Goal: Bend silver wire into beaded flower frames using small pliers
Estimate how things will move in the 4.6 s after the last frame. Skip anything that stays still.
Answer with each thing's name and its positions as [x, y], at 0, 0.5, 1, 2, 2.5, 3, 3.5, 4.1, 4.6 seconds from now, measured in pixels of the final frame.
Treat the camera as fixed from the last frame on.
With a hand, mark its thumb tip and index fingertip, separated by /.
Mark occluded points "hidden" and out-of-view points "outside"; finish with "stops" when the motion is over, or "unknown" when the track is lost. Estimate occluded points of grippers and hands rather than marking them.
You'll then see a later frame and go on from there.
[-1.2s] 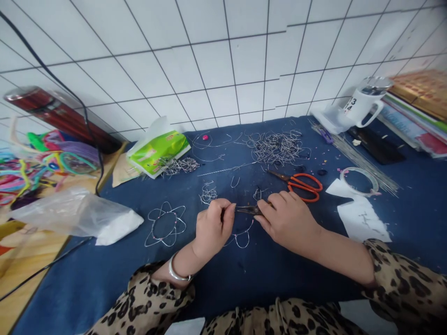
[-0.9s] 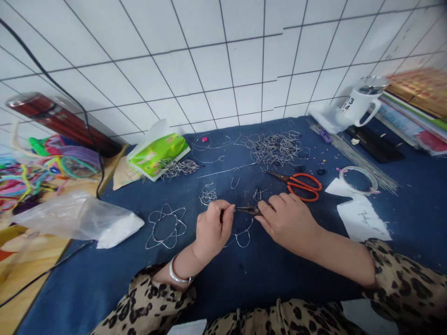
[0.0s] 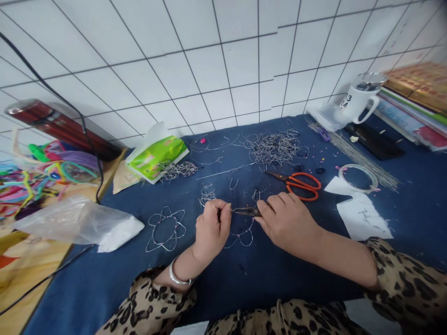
small yellow-handled pliers: [251, 212] [251, 210] [252, 210] [254, 208] [253, 208] [251, 213] [253, 212] [253, 212] [270, 214]
left hand: [227, 207]/[226, 208] [228, 208]/[227, 209] [229, 209]/[229, 209] [234, 207]/[237, 212] [230, 206]/[230, 210] [231, 211]/[231, 215] [232, 212]/[231, 217] [233, 211]/[232, 216] [234, 203]/[241, 201]
right hand: [259, 217]/[259, 203] [258, 217]/[260, 203] [259, 217]/[263, 207] [261, 214]/[262, 208] [260, 215]/[262, 205] [257, 218]/[260, 206] [264, 217]/[263, 206] [264, 217]/[264, 211] [275, 221]/[279, 211]

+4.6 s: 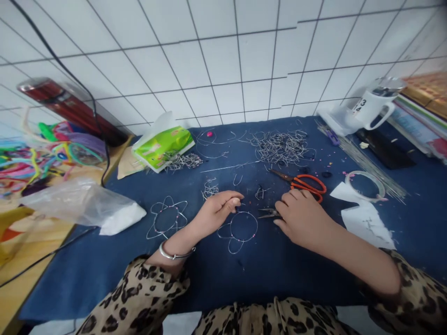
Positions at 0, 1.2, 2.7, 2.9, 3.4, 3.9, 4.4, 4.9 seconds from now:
small yellow-handled pliers: [272, 214] [286, 201] stops
partly built beaded wire flower frame: [243, 226] [235, 221] [226, 224] [227, 223] [225, 223] stops
left hand: [237, 199]/[244, 198] [222, 202]/[225, 203] [209, 228]/[207, 220] [209, 230]/[208, 219] [210, 228]/[207, 219] [212, 232]/[203, 225] [211, 236]/[211, 230] [207, 233]/[212, 216]
right hand: [277, 221]/[281, 212] [247, 205]/[245, 209] [239, 217]/[231, 209] [239, 217]/[232, 208] [239, 221]/[230, 209] [238, 220]/[234, 208] [238, 223]/[237, 210] [240, 219]/[236, 212]

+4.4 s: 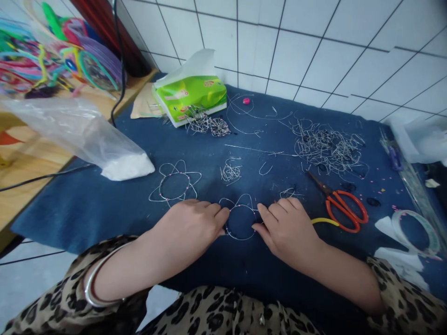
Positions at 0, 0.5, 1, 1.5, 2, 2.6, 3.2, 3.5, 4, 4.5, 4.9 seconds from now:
partly built beaded wire flower frame: [242, 221] [241, 223] [241, 227] stops
left hand: [224, 227]/[224, 220] [221, 224]/[231, 206] [224, 229]/[232, 211] [219, 231]/[229, 209] [216, 237]/[220, 224] [214, 245]/[218, 234] [225, 249]/[225, 247] [216, 244]/[220, 234] [224, 213]/[223, 214] [218, 227]/[209, 236] [236, 216]/[232, 208]
right hand: [258, 225]/[258, 207] [261, 221]/[257, 210] [267, 219]/[260, 217] [262, 224]/[253, 218] [254, 234]/[252, 224] [256, 240]/[254, 230] [252, 244]/[259, 237] stops

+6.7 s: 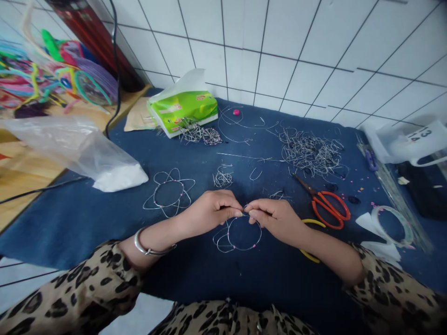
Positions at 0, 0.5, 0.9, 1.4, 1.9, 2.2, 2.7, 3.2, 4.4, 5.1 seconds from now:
left hand: [242, 211]/[245, 215] [242, 211]/[244, 217] [241, 212]/[240, 219] [238, 203]/[237, 207] [238, 208]/[237, 214] [241, 214]/[236, 221] [239, 212]/[237, 213] [207, 169]/[207, 172] [222, 167]/[220, 168] [226, 175]/[229, 178]
right hand: [254, 212]/[246, 214] [254, 213]/[245, 212] [257, 215]/[248, 214] [255, 220]/[253, 210] [257, 215]/[260, 219] [255, 217]/[259, 223] [253, 221]/[256, 223] [276, 191]/[267, 184] [264, 177]/[259, 178] [251, 191]/[244, 178]

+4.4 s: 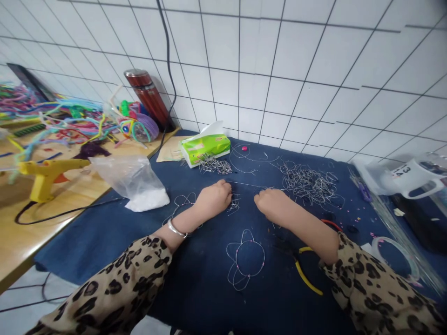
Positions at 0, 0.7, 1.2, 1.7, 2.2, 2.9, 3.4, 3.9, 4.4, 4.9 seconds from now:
small yellow-handled pliers: [295, 254] [295, 254] [295, 254] [295, 254] [291, 251] [276, 225] [270, 213] stops
U-shaped silver wire piece: hidden hidden [249, 219] [260, 209] stops
short silver wire petal piece: hidden [241, 202] [247, 212] [246, 208] [247, 213] [249, 215] [247, 212] [249, 218] stops
left hand: [231, 194]/[228, 195] [235, 201]/[237, 204] [244, 214]/[247, 215] [239, 209]/[238, 214] [238, 213]/[237, 216] [239, 214]/[237, 219] [239, 213]/[237, 218] [244, 215]/[247, 218] [241, 216]/[245, 216] [242, 219]/[246, 219]
right hand: [266, 204]/[262, 204] [255, 216]/[249, 204] [256, 214]/[252, 216] [268, 214]/[262, 203] [302, 272]/[295, 249] [273, 241]/[284, 231] [270, 227]/[277, 222] stops

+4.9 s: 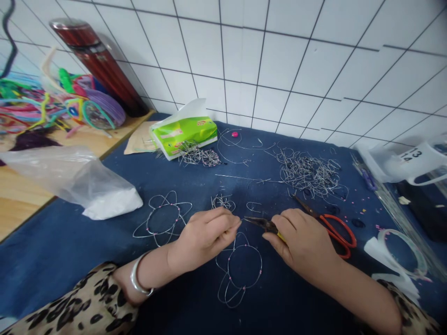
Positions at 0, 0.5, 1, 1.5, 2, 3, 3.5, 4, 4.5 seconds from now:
small yellow-handled pliers: [269, 225] [265, 227] [263, 227] [263, 224] [263, 224] [268, 222] [259, 238] stops
short silver wire petal piece: [242, 220] [242, 220] [235, 227] [237, 217] [239, 220] [240, 218] [240, 221] stops
left hand: [234, 224]/[238, 224] [235, 223]/[241, 224] [236, 213]/[230, 221] [233, 217]/[227, 225] [232, 222]/[232, 229] [233, 217]/[230, 226] [232, 226]/[236, 227] [232, 231]/[238, 229] [235, 232]/[238, 232]
right hand: [268, 235]/[274, 227] [267, 236]/[271, 227] [268, 239]/[273, 225] [266, 234]/[273, 221] [266, 235]/[272, 222] [270, 230]/[275, 225] [264, 242]/[261, 261] stops

